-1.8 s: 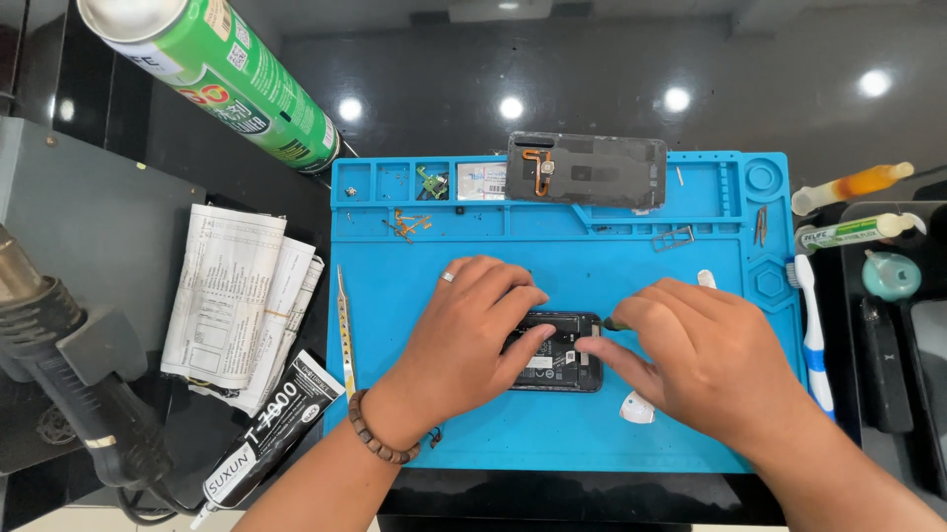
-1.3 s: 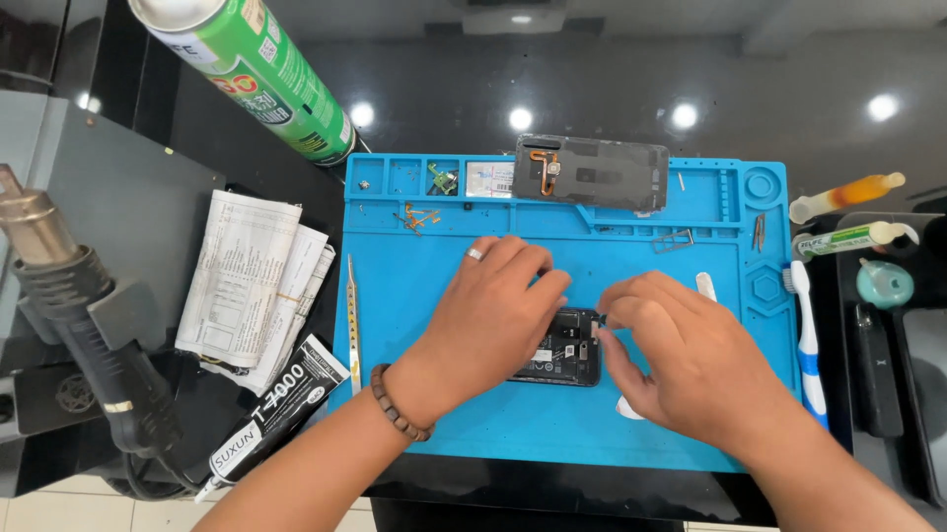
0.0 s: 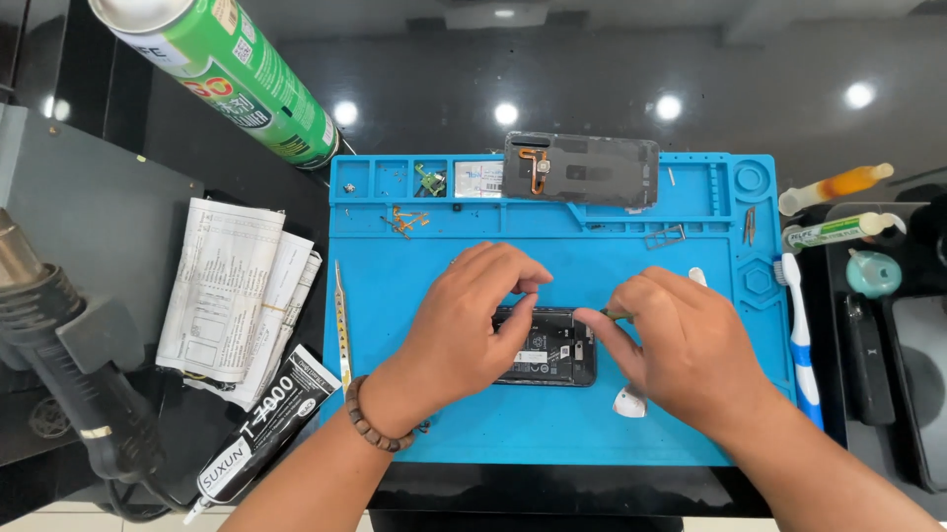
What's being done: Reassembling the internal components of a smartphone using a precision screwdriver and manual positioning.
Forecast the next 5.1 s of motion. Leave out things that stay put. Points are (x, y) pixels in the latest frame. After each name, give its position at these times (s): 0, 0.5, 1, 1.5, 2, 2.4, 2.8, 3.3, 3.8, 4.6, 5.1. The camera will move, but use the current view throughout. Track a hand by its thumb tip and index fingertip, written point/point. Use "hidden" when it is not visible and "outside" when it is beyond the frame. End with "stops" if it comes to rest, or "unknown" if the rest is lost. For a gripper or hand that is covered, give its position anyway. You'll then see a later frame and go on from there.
green precision screwdriver: (613, 313) (611, 313) (617, 316) (623, 311) (615, 316) (625, 313) (684, 279) (701, 297) (707, 321) (697, 332) (689, 278)
left hand: (534, 297)/(545, 291) (535, 298)/(552, 290) (543, 305)/(558, 290) (549, 309)/(562, 295) (550, 307)/(560, 298) (552, 308)/(562, 298) (556, 308)/(567, 301) (591, 336)/(661, 318) (586, 336)/(658, 328) (593, 335)/(646, 335) (561, 306)/(580, 279)
right hand: (586, 318)/(623, 313) (590, 331)/(620, 310) (597, 324)/(622, 310) (592, 324)/(621, 305) (589, 335)/(616, 307) (588, 323)/(627, 311) (713, 245)/(699, 242) (749, 243)/(715, 238) (754, 261)/(713, 253) (747, 268)/(703, 272) (736, 266)/(695, 252)

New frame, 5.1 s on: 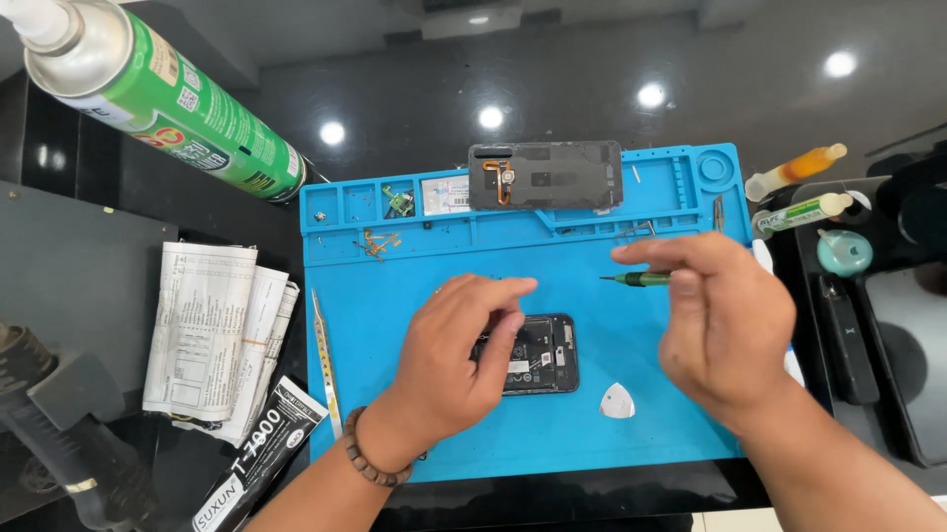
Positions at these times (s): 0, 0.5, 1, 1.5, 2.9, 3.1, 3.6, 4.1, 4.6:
green precision screwdriver: (645, 278) (647, 325) (641, 329) (626, 339) (610, 334) (605, 335) (601, 336) (597, 338) (593, 341)
left hand: (521, 319)/(537, 290) (515, 320)/(500, 278) (525, 326)/(511, 289) (531, 323)/(517, 298) (553, 380)/(543, 317) (553, 394)/(546, 320) (553, 397)/(546, 321) (553, 396)/(547, 322) (562, 400)/(557, 338)
right hand: (687, 263)/(650, 252) (622, 341)/(668, 321) (615, 348)/(662, 321) (599, 357)/(642, 348) (588, 341)/(593, 323) (586, 341)/(590, 327) (584, 342)/(584, 329) (581, 345)/(583, 333) (576, 348)/(580, 338)

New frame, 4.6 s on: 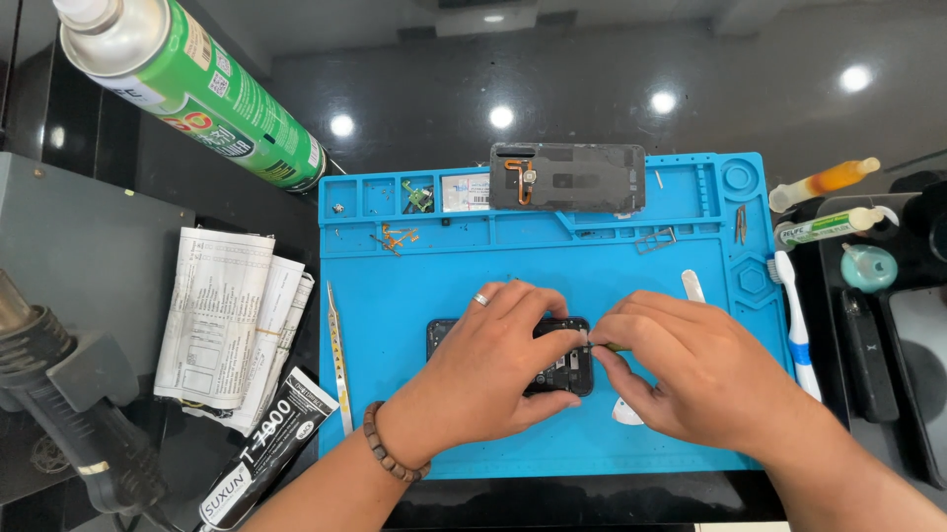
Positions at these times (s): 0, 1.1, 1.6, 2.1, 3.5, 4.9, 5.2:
left hand: (578, 404)/(575, 342) (572, 398)/(565, 338) (570, 400)/(557, 353) (572, 399)/(550, 361) (570, 394)/(558, 348) (571, 396)/(567, 339) (551, 352)/(561, 303)
right hand: (596, 352)/(602, 342) (597, 360)/(594, 338) (595, 361)/(592, 339) (596, 358)/(592, 342) (570, 363)/(602, 359) (572, 357)/(595, 352) (583, 363)/(589, 354)

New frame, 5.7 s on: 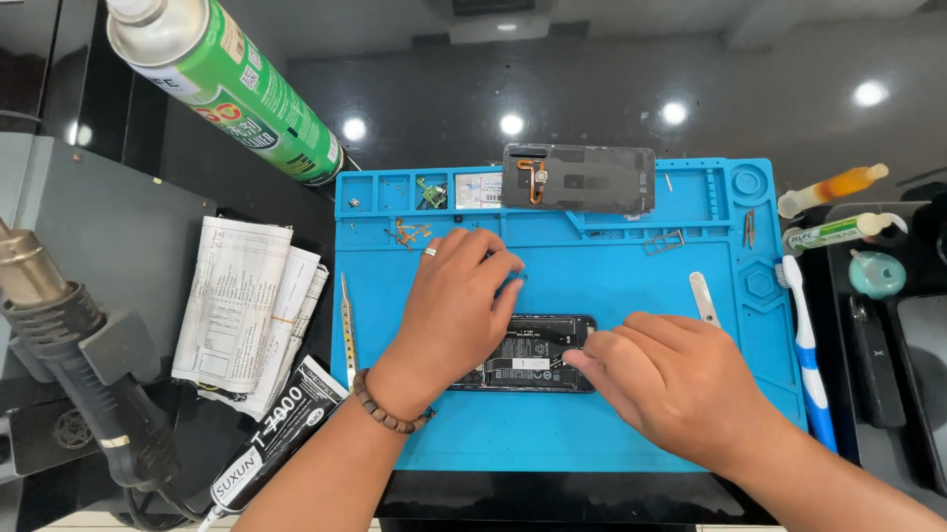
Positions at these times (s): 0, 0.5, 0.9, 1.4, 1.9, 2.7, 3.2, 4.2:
green precision screwdriver: hidden (594, 351) (598, 349) (607, 345) (615, 341) (663, 331) (633, 345) (626, 362)
left hand: (519, 280)/(518, 270) (518, 273)/(510, 279) (519, 282)/(522, 282) (533, 303)/(552, 296) (557, 317)/(561, 299) (559, 328)/(552, 296) (567, 328)/(558, 305) (545, 299)/(542, 286)
right hand: (572, 358)/(601, 352) (579, 362)/(592, 337) (589, 356)/(596, 345) (582, 351)/(602, 345) (587, 351)/(614, 332) (635, 348)/(688, 332) (618, 368)/(664, 364) (605, 372)/(613, 361)

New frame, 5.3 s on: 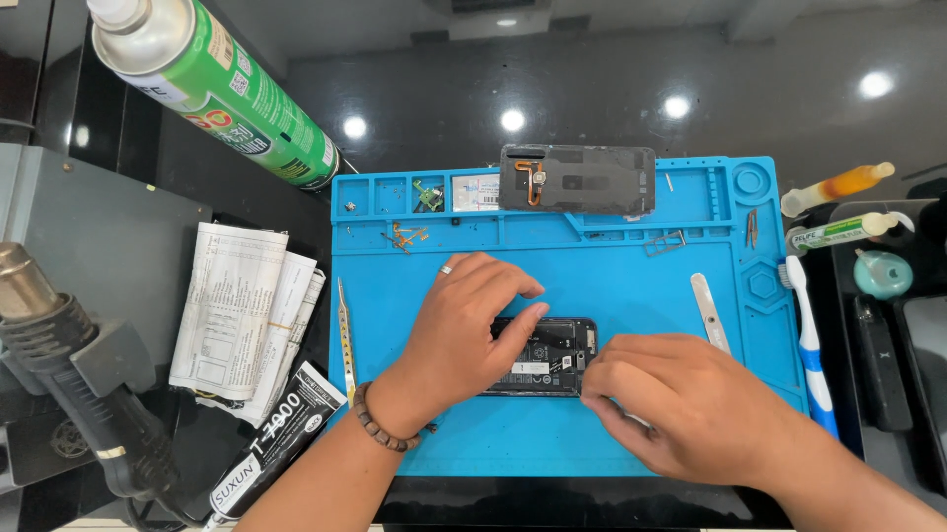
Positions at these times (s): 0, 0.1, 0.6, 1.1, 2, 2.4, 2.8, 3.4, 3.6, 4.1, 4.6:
left hand: (543, 308)/(539, 301) (544, 308)/(540, 301) (551, 325)/(549, 318) (553, 330)/(551, 319) (555, 330)/(551, 319) (556, 329)/(552, 320) (556, 329)/(551, 320) (494, 273)/(505, 263) (489, 272)/(496, 263) (524, 284)/(522, 288) (508, 286)/(507, 297)
right hand: (588, 399)/(596, 397) (587, 399)/(595, 397) (593, 388)/(601, 374) (591, 387)/(601, 372) (579, 390)/(608, 382) (593, 402)/(587, 396) (574, 411)/(601, 401) (591, 418)/(579, 409) (568, 421)/(599, 416) (578, 422)/(576, 403) (591, 411)/(589, 418)

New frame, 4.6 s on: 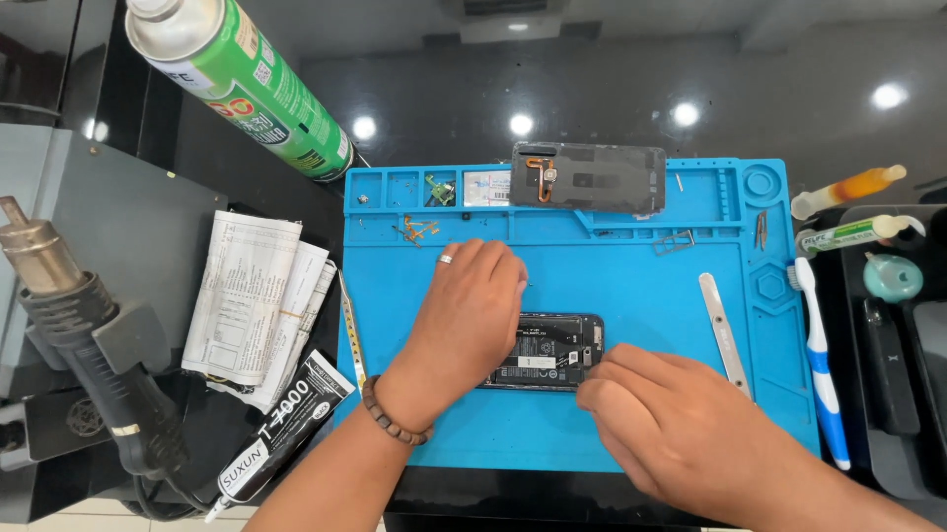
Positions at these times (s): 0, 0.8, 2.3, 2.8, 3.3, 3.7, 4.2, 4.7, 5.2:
green precision screwdriver: hidden hidden hidden hidden hidden hidden (674, 324) (668, 325) (643, 337)
left hand: (518, 279)/(516, 290) (522, 285)/(529, 287) (534, 296)/(540, 298) (538, 299)/(543, 300) (539, 298)/(544, 300) (537, 299)/(543, 300) (571, 327)/(562, 307) stops
right hand: (599, 402)/(597, 409) (595, 400)/(598, 399) (581, 410)/(585, 382) (587, 396)/(584, 381) (577, 390)/(592, 390) (582, 389)/(591, 383) (642, 344)/(692, 320) (639, 344)/(689, 321) (630, 358)/(671, 353)

